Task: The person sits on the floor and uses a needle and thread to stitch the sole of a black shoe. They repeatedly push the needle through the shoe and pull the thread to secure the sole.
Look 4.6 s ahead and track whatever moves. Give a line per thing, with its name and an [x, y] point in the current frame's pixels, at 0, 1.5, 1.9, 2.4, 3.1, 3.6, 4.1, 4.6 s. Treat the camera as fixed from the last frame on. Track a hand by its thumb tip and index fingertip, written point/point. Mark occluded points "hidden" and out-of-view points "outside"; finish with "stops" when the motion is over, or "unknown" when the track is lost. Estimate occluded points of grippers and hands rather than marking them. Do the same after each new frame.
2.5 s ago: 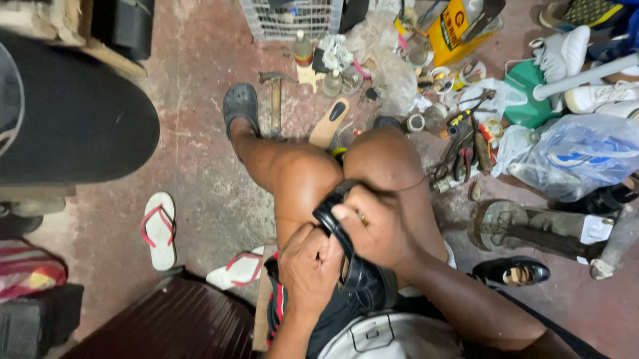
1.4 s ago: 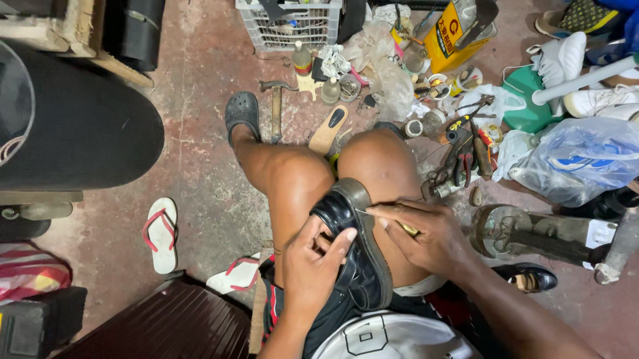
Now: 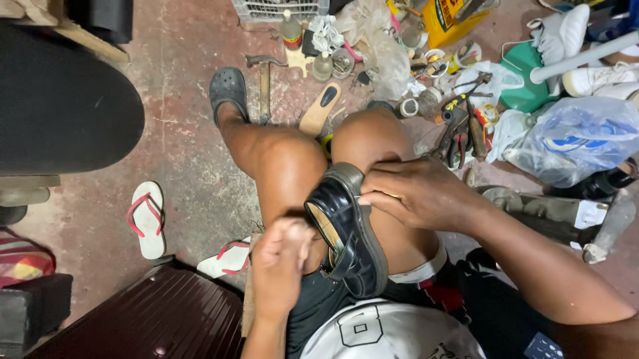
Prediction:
black leather strap shoe: [349, 231] [370, 244] [367, 233] [368, 227] [371, 225] [351, 230] stops
brass-handled stitching awl: [367, 196] [424, 205] [379, 205] hidden hidden [391, 211] [378, 206] [385, 198]
dark sewing thread: [318, 237] [399, 194] [349, 221] [288, 224] [393, 183] [285, 221] [298, 223] [314, 213]
left hand: [299, 228]/[307, 230] [381, 217]/[374, 204] [344, 219]/[342, 188] [388, 237]/[343, 162] [390, 236]/[347, 162] [317, 235]/[307, 245] [278, 238]/[273, 226] [309, 224]/[301, 244]
right hand: [365, 205]/[369, 194] [400, 215]/[430, 199] [382, 222]/[390, 205] [398, 187]/[396, 178] [433, 206]/[426, 191] [364, 239]/[367, 184] [357, 234]/[364, 163] [375, 216]/[383, 188]

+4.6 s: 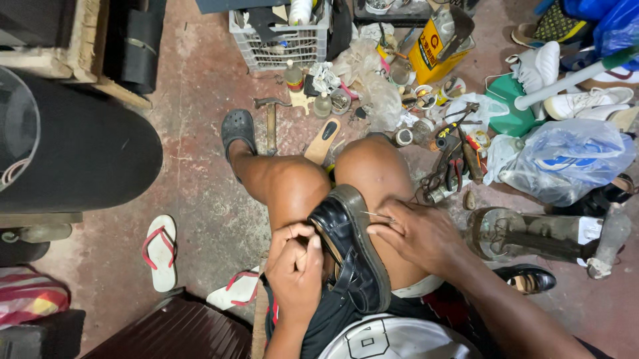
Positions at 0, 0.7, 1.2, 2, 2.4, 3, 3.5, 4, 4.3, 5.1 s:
black leather strap shoe: [352, 249] [353, 268] [352, 247] stops
brass-handled stitching awl: [381, 217] hidden hidden [365, 217] [371, 212] [380, 206] [387, 205] [373, 203] [366, 206] [419, 191]
dark sewing thread: [318, 231] hidden hidden [288, 228] [283, 230] [293, 250] [314, 252] [279, 247] [276, 244] [378, 202]
left hand: [314, 241]/[307, 260] [322, 209]/[317, 214] [326, 239]/[321, 233] [347, 236]/[333, 248] [344, 233]/[329, 246] [240, 254]/[225, 250] [291, 258]/[294, 258] [322, 231]/[321, 232] [325, 232]/[323, 240] [315, 241]/[315, 229]
right hand: [373, 234]/[379, 209] [309, 204]/[321, 206] [395, 181]/[379, 182] [374, 220]/[361, 208] [366, 218]/[356, 209] [364, 213]/[368, 205] [366, 215]/[371, 207] [360, 220]/[363, 207] [357, 218]/[364, 205] [393, 204]/[432, 192]

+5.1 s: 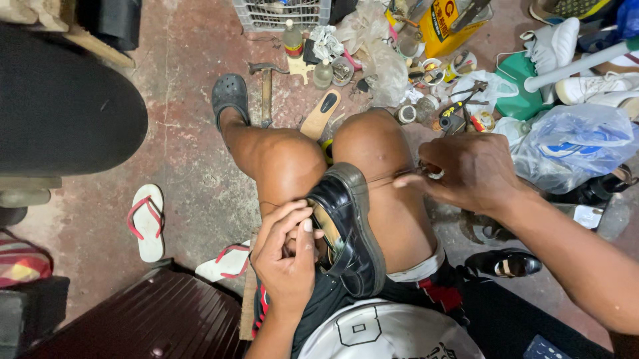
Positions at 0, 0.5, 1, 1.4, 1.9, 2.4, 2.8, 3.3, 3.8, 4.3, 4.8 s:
black leather strap shoe: [349, 229] [373, 240] [369, 235] [363, 230] [365, 233] [353, 234] [347, 234] [348, 233] [349, 243] [344, 235] [349, 238]
brass-handled stitching awl: [427, 172] [410, 194] [428, 198] [417, 197] [402, 197] [388, 196] [373, 193] [381, 191] [360, 181] [348, 177] [370, 179]
dark sewing thread: [381, 182] [388, 187] [385, 207] [401, 165] [385, 175] [284, 209] [286, 232] [302, 221] [274, 213] [270, 209] [332, 200]
left hand: [310, 221]/[310, 208] [369, 195]/[365, 189] [369, 219]/[362, 159] [378, 220]/[333, 148] [381, 217]/[341, 147] [320, 227]/[314, 231] [222, 239]/[216, 249] [310, 217]/[297, 236] [320, 225]/[313, 225] [317, 221]/[302, 240] [312, 216]/[301, 234]
right hand: [398, 184]/[442, 173] [390, 214]/[403, 197] [393, 209]/[395, 200] [482, 119]/[482, 114] [431, 194]/[422, 175] [360, 222]/[363, 173] [337, 215]/[346, 160] [367, 219]/[374, 164] [334, 183]/[342, 192] [323, 169]/[339, 181] [355, 149]/[363, 173]

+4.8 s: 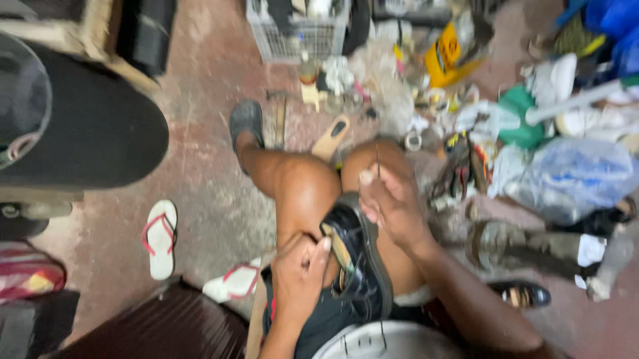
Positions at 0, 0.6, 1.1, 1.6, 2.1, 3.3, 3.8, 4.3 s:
black leather strap shoe: [359, 259] [368, 219] [363, 232] [356, 237] [364, 234] [366, 237] [362, 228] [362, 228]
brass-handled stitching awl: [379, 204] [462, 230] [421, 241] [410, 235] [397, 222] [429, 220] [392, 223] hidden
dark sewing thread: [344, 223] [413, 215] [294, 239] [282, 241] [291, 243] [336, 259] [296, 245] [298, 246]
left hand: [326, 237]/[314, 254] [369, 239]/[363, 229] [363, 233]/[362, 230] [350, 226]/[353, 220] [368, 243]/[364, 237] [323, 266]/[322, 268] [354, 243]/[359, 244] [353, 243]/[356, 247]
right hand: [367, 177]/[374, 199] [448, 227]/[436, 211] [410, 237]/[396, 220] [400, 232]/[386, 214] [418, 247]/[395, 221] [412, 225]/[408, 215] [396, 233]/[404, 220] [408, 232]/[393, 220]

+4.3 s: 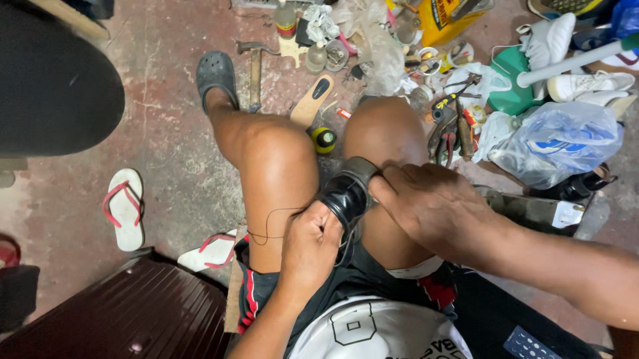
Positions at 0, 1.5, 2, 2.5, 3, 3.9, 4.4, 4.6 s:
black leather strap shoe: [347, 199] [351, 183] [360, 188] [366, 193] [339, 200] [340, 203] [326, 217] [325, 207]
brass-handled stitching awl: hidden [444, 210] [424, 203] [405, 196] [388, 190] [396, 194] hidden hidden
dark sewing thread: [276, 219] [398, 210] [395, 173] [407, 170] [290, 226] [301, 204] [259, 200] [258, 198]
left hand: [337, 216]/[340, 220] [373, 221]/[371, 166] [393, 227]/[350, 149] [383, 226]/[358, 156] [250, 235]/[235, 268] [296, 221]/[286, 236] [308, 217]/[293, 234] [304, 212]/[288, 235]
right hand: [400, 204]/[384, 191] [407, 221]/[413, 214] [559, 99]/[573, 98] [406, 204]/[396, 182] [352, 214]/[363, 166] [378, 204]/[384, 190] [311, 189]/[324, 193] [322, 176]/[338, 183]

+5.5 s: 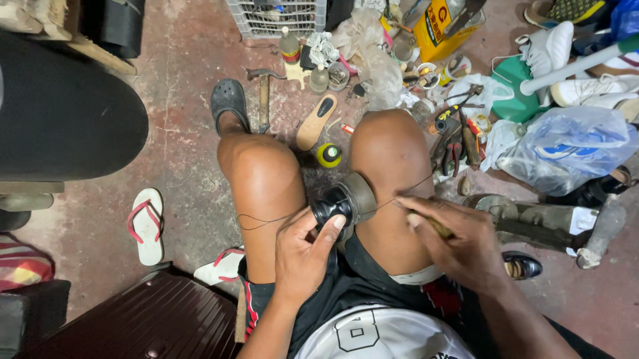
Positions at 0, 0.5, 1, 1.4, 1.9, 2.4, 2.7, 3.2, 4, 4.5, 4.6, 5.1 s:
black leather strap shoe: [342, 204] [345, 208] [342, 208] [331, 214] [353, 217] [356, 212] [346, 212] [344, 212] [331, 205] [331, 203] [331, 205] [345, 212]
brass-handled stitching awl: [431, 221] [387, 222] [408, 216] [425, 210] [446, 204] [442, 212] [382, 215] [392, 217] [411, 220] [420, 238] [437, 235] hidden
dark sewing thread: [266, 220] [267, 221] [274, 219] [265, 223] [243, 246] [263, 248] [271, 252] [268, 254] [382, 204] [377, 234] [384, 235] [398, 196]
left hand: [339, 222]/[339, 210] [346, 226]/[345, 220] [352, 226]/[344, 231] [281, 251]/[288, 247] [316, 256]/[304, 234] [338, 236]/[348, 239] [349, 225]/[358, 221] [341, 234]/[343, 236] [361, 240]/[352, 218] [344, 241]/[343, 194] [361, 247]/[354, 190] [382, 257]/[333, 178]
right hand: [416, 220]/[406, 199] [394, 229]/[381, 213] [389, 230]/[377, 212] [365, 211]/[370, 201] [426, 209]/[429, 206] [421, 216]/[421, 212] [391, 225]/[391, 212] [402, 228]/[385, 213] [391, 226]/[413, 212] [395, 248]/[399, 237] [401, 246]/[403, 239] [530, 114]/[542, 111]

